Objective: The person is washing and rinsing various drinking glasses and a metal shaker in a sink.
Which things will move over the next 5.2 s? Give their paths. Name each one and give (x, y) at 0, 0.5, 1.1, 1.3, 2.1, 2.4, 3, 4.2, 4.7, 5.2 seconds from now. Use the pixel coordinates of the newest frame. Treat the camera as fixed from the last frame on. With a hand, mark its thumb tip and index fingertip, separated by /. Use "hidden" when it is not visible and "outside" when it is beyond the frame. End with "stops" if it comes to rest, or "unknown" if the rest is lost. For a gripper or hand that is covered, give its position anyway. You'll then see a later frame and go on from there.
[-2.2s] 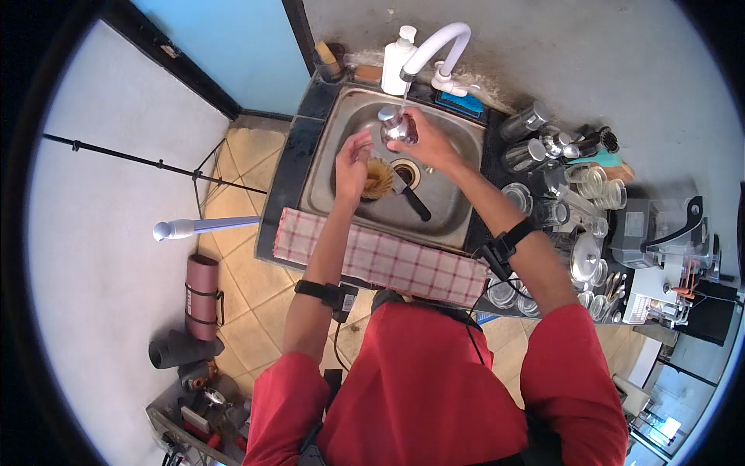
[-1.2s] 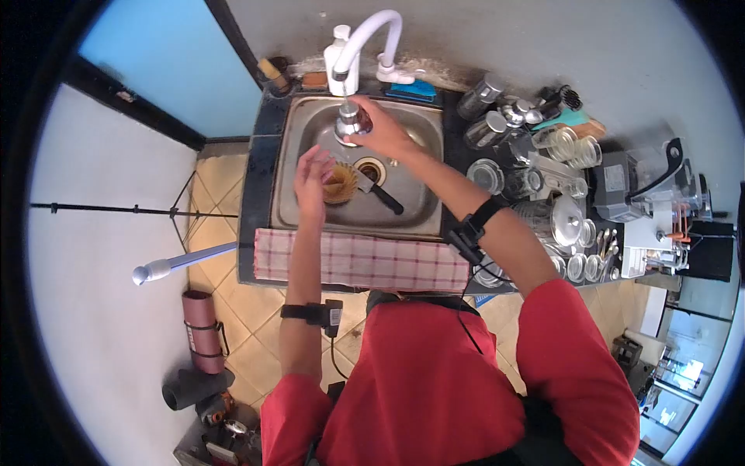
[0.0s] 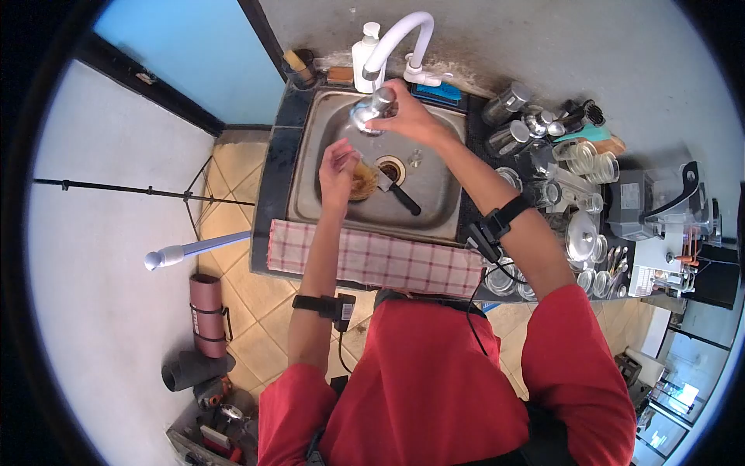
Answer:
steel cocktail shaker lid: (371, 112) (384, 121) (372, 122) (370, 117) (374, 123) (372, 124) (376, 127) (390, 156) (392, 169) (396, 153)
left hand: (356, 155)/(346, 137) (360, 152)/(346, 132) (388, 140)/(349, 109) (385, 133)/(349, 102) (338, 123)/(337, 111) (334, 127)/(336, 113) (353, 149)/(358, 138) (373, 140)/(384, 136) (376, 148)/(383, 152) (376, 130)/(408, 147)
right hand: (369, 127)/(380, 93) (380, 133)/(384, 96) (392, 104)/(375, 125) (392, 104)/(376, 118) (375, 143)/(378, 98) (375, 146)/(374, 99) (372, 149)/(379, 111) (412, 111)/(425, 117) (434, 80)/(441, 71) (408, 158)/(400, 134)

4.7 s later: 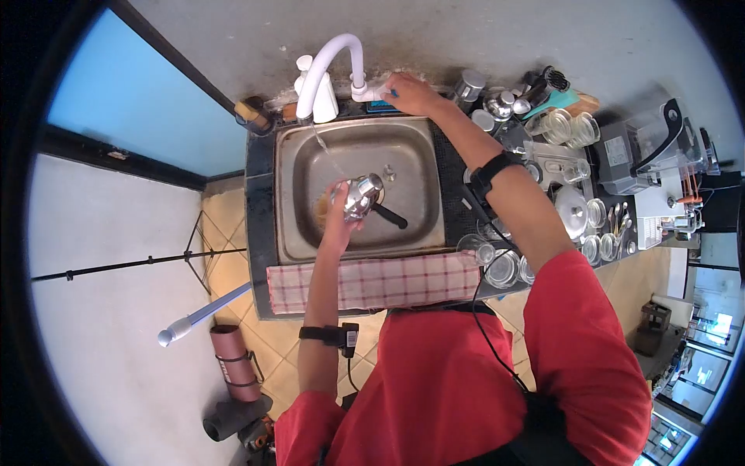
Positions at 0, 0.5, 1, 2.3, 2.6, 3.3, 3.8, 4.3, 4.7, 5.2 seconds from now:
steel cocktail shaker lid: (362, 196) (361, 180) (366, 165) (476, 110) (481, 116) (478, 123) stops
left hand: (339, 181)/(348, 181) (334, 164)/(370, 170) (319, 167)/(347, 154) (369, 174)/(384, 171) (386, 186)/(396, 181) (387, 194)/(395, 192) (393, 198)/(397, 197) (379, 220)/(376, 198) (367, 228)/(362, 204) (357, 233)/(350, 217)
right hand: (381, 94)/(387, 82) (370, 184)/(358, 161) (367, 164)/(369, 145) (468, 106)/(474, 89) (483, 113)/(487, 97) (486, 120)/(479, 105) (490, 111)/(484, 92) (418, 200)/(399, 185) (397, 213)/(381, 191) (395, 228)/(389, 204)

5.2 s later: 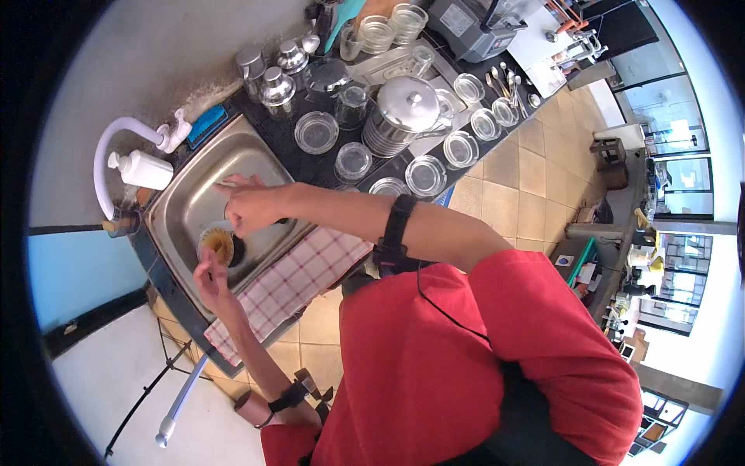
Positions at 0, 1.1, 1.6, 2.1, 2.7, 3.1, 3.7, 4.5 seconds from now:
clear drinking glass: (346, 199) (346, 199) (346, 200) (297, 238) (232, 241) (203, 231) (176, 209) (171, 204)
left hand: (219, 264)/(206, 256) (278, 264)/(241, 253) (368, 206)/(337, 188) (286, 251)/(293, 232) (210, 265)/(222, 240) (172, 248)/(188, 228) (146, 228)/(161, 211) (145, 222)/(159, 204)
right hand: (245, 238)/(231, 221) (281, 251)/(254, 215) (390, 196)/(379, 192) (377, 207)/(365, 205) (233, 176)/(225, 173) (179, 127)/(172, 101) (187, 127)/(175, 112) (190, 127)/(178, 110)

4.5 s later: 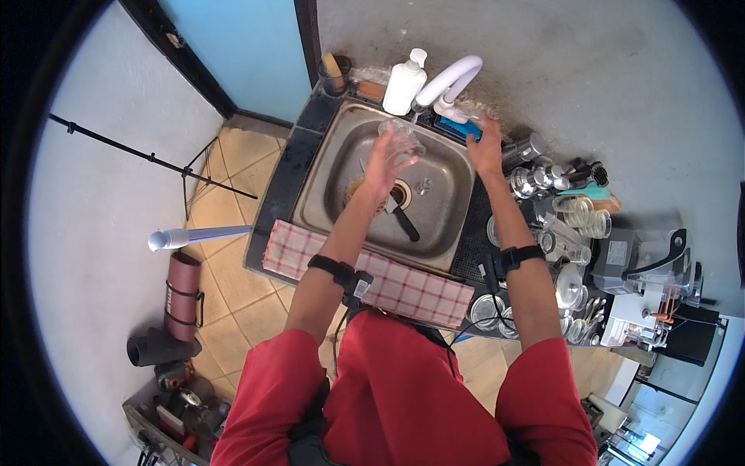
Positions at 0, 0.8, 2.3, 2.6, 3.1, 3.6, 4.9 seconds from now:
left hand: (389, 125)/(399, 128) (389, 140)/(386, 125) (371, 141)/(390, 158) (369, 151)/(374, 151) (373, 159)/(380, 158) (374, 154)/(383, 153) (383, 173)/(385, 147)
right hand: (474, 130)/(484, 110) (421, 131)/(412, 134) (394, 154)/(409, 116) (400, 163)/(411, 122) (398, 170)/(400, 129) (393, 164)/(406, 127) (398, 165)/(418, 133)

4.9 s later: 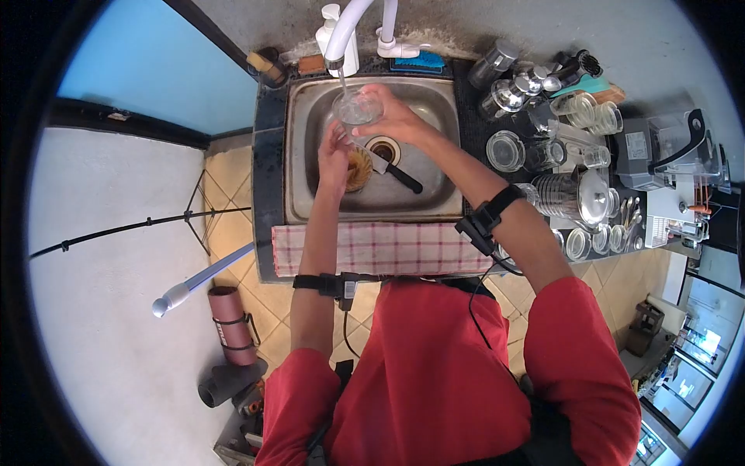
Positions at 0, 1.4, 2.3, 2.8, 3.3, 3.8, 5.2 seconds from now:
clear drinking glass: (357, 108) (387, 121) (380, 127) (391, 124) (360, 147) (314, 239) (311, 252)
left hand: (349, 141)/(340, 114) (399, 130)/(376, 125) (335, 130)/(355, 124) (352, 125)/(371, 115) (379, 157)/(354, 131) (325, 244)/(299, 225) (426, 186)/(435, 174)
right hand: (358, 128)/(367, 86) (413, 93)/(411, 71) (376, 144)/(397, 104) (384, 140)/(410, 104) (365, 164)/(367, 125) (365, 166)/(359, 151) (511, 201)/(509, 186)

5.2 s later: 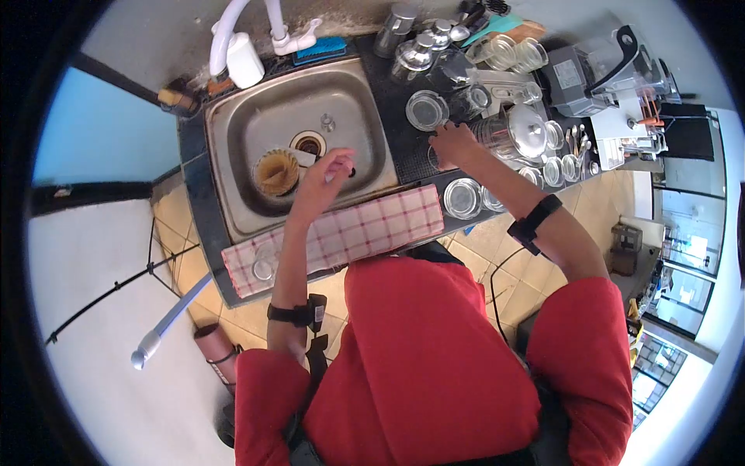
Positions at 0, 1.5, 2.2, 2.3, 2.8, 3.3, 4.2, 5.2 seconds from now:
textured clear glass tumbler: (445, 154) (256, 116) (255, 103) (255, 104) (243, 122) (261, 103) (245, 106) (247, 115)
left hand: (347, 166)/(353, 152) (232, 123)/(235, 118) (231, 105)/(231, 104) (232, 105)/(232, 103) (211, 138)/(225, 124) (237, 129)/(236, 112) (245, 102)/(223, 93) (221, 132)/(241, 120)
right hand: (443, 157)/(438, 143) (301, 52)/(324, 23) (298, 67)/(299, 36) (276, 95)/(276, 61) (251, 131)/(258, 95) (268, 100)/(284, 82) (263, 89)/(263, 92) (243, 133)/(243, 89)

